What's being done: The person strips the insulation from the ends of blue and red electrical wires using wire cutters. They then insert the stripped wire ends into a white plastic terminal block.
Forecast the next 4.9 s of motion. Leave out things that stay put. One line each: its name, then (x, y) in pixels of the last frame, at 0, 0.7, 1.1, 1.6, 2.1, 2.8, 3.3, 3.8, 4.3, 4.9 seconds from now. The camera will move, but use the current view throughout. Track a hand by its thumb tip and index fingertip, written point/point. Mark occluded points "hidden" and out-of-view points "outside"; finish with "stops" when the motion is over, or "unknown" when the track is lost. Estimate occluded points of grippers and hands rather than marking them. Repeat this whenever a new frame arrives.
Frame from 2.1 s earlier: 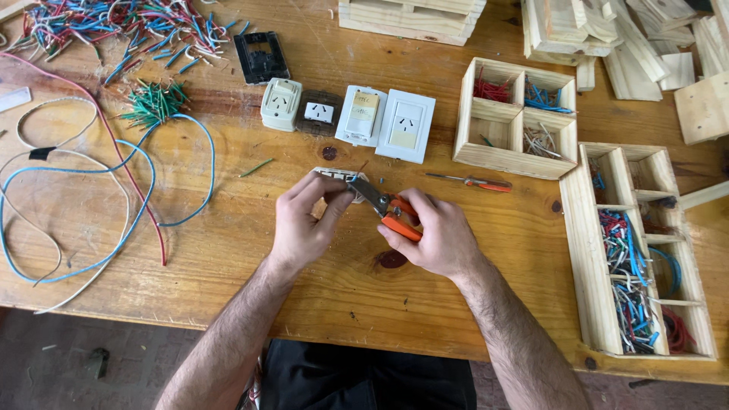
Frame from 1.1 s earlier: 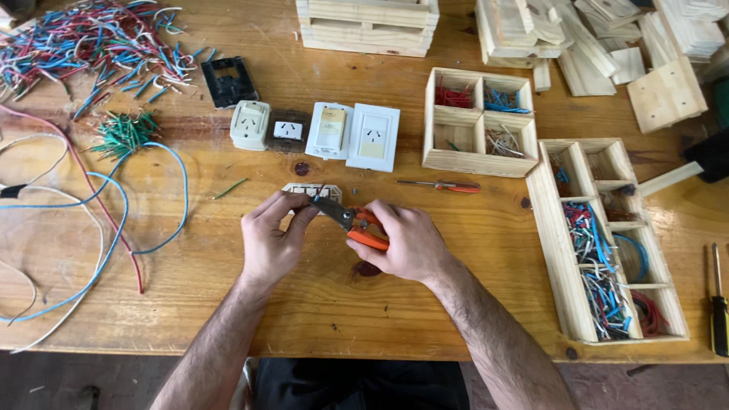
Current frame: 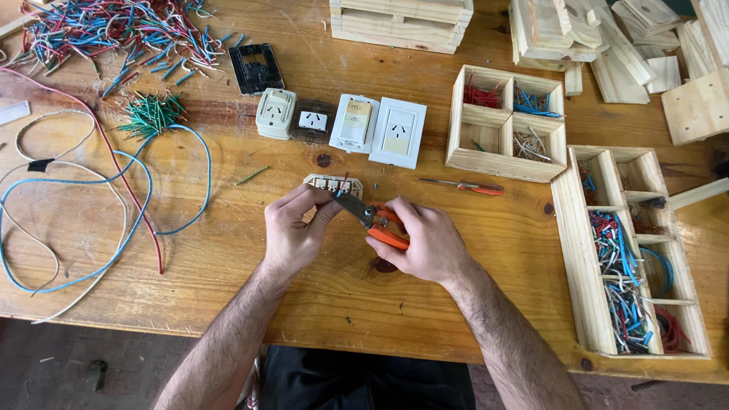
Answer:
right hand: (368, 241)/(383, 212) (367, 245)/(377, 211) (371, 245)/(374, 231) (371, 242)/(375, 236) (370, 242)/(375, 220) (373, 242)/(381, 219) (373, 237)/(381, 216) stops

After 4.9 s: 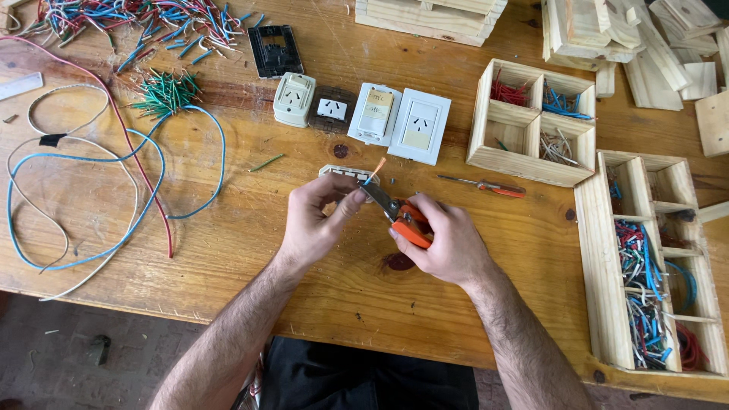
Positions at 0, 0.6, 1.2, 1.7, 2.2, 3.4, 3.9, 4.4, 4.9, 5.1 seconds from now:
orange-handled wire cutters: (395, 212) (390, 213) (391, 212) (395, 213) (394, 213) (425, 193) (410, 212) (405, 220) stops
short blue wire with stripped end: (367, 182) (364, 184) (360, 184) (360, 187) (362, 186) (359, 179) (378, 195) (377, 213) (381, 219) (383, 222)
left hand: (360, 193)/(362, 190) (357, 193)/(357, 196) (357, 188)/(364, 196) (358, 194)/(362, 199) (358, 194)/(362, 200) (349, 188)/(358, 199) (366, 197)/(371, 193) (382, 217)/(385, 210) (384, 225)/(389, 216) (390, 229)/(394, 217)
right hand: (394, 232)/(403, 210) (391, 236)/(402, 212) (390, 233)/(399, 209) (390, 236)/(398, 219) (392, 238)/(399, 222) (420, 221)/(417, 208) (414, 242)/(423, 200) (405, 262)/(409, 200) (392, 222)/(395, 219) (395, 221)/(398, 221)

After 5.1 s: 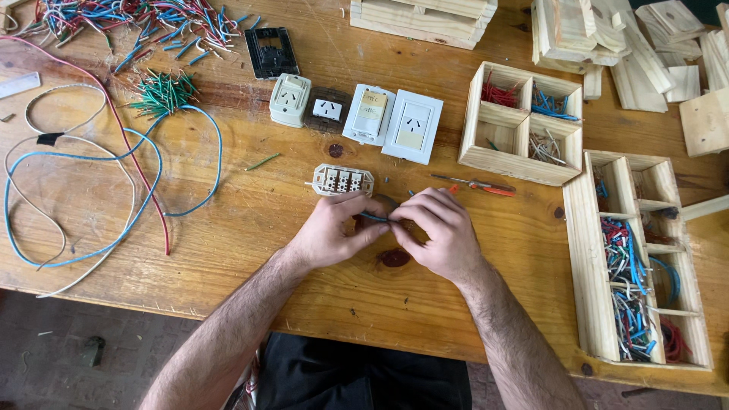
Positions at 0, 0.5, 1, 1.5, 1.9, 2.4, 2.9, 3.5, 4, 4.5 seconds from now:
short blue wire with stripped end: (377, 219) (377, 220) (378, 214) (341, 197) (359, 198) (361, 206) (372, 207) (404, 218) (480, 230) (446, 222)
left hand: (384, 226)/(388, 215) (381, 222)/(385, 219) (372, 214)/(373, 214) (344, 198)/(347, 197) (358, 201)/(364, 196) (359, 208)/(365, 203) (370, 212)/(370, 205) (404, 224)/(407, 218) (472, 233)/(483, 229) (443, 227)/(448, 219)
right hand: (389, 218)/(392, 218) (388, 218)/(390, 219) (398, 213)/(401, 213) (451, 191)/(452, 192) (434, 196)/(434, 196) (422, 201)/(422, 201) (422, 210)/(425, 210) (486, 237)/(487, 237) (610, 248)/(617, 247) (499, 241)/(508, 219)

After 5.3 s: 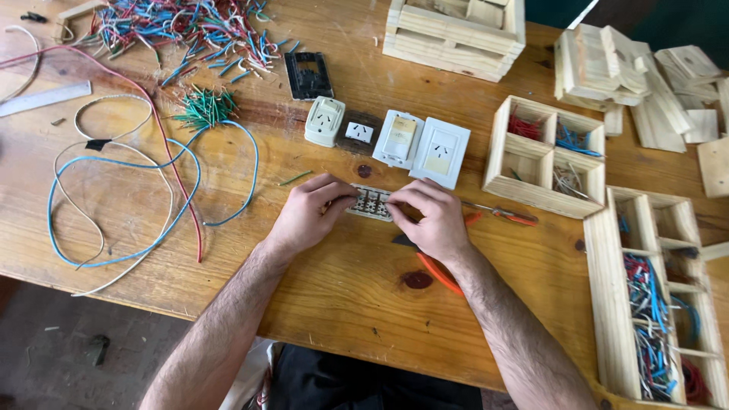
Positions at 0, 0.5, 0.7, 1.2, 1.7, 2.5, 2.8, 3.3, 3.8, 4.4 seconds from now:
orange-handled wire cutters: (428, 248) (428, 248) (428, 248) (428, 248) (428, 248) (428, 248) (428, 248) (428, 248) (449, 222) (442, 217)
short blue wire with stripped end: (353, 198) (351, 196) (352, 196) (351, 197) (351, 198) (354, 198) (355, 198) (365, 199) (407, 177) (410, 183)
left hand: (354, 198)/(357, 195) (349, 194)/(352, 193) (349, 195)/(350, 193) (353, 202)/(352, 194) (354, 202)/(350, 195) (355, 202)/(351, 196) (356, 203)/(352, 196) (367, 204)/(364, 198) (397, 185)/(401, 186) (400, 193)/(403, 192)
right hand: (388, 202)/(385, 201) (394, 204)/(389, 201) (393, 204)/(389, 203) (393, 201)/(388, 200) (391, 201)/(388, 201) (393, 199)/(389, 197) (394, 199)/(390, 196) (428, 291)/(449, 212) (462, 258)/(469, 215) (454, 248)/(460, 216)

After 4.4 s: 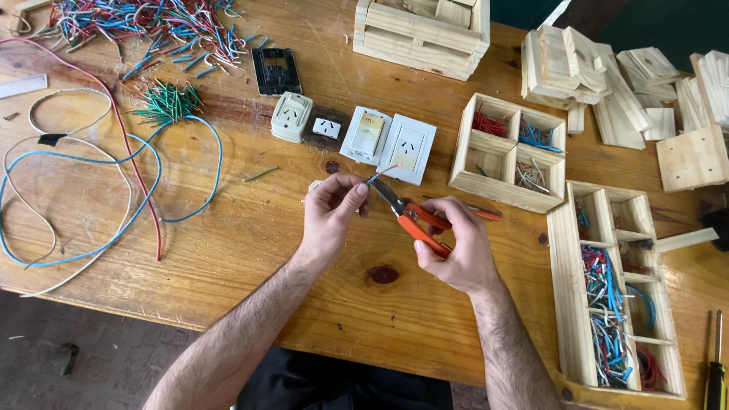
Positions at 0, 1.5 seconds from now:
right hand: (415, 241)/(421, 209) (395, 243)/(406, 217)

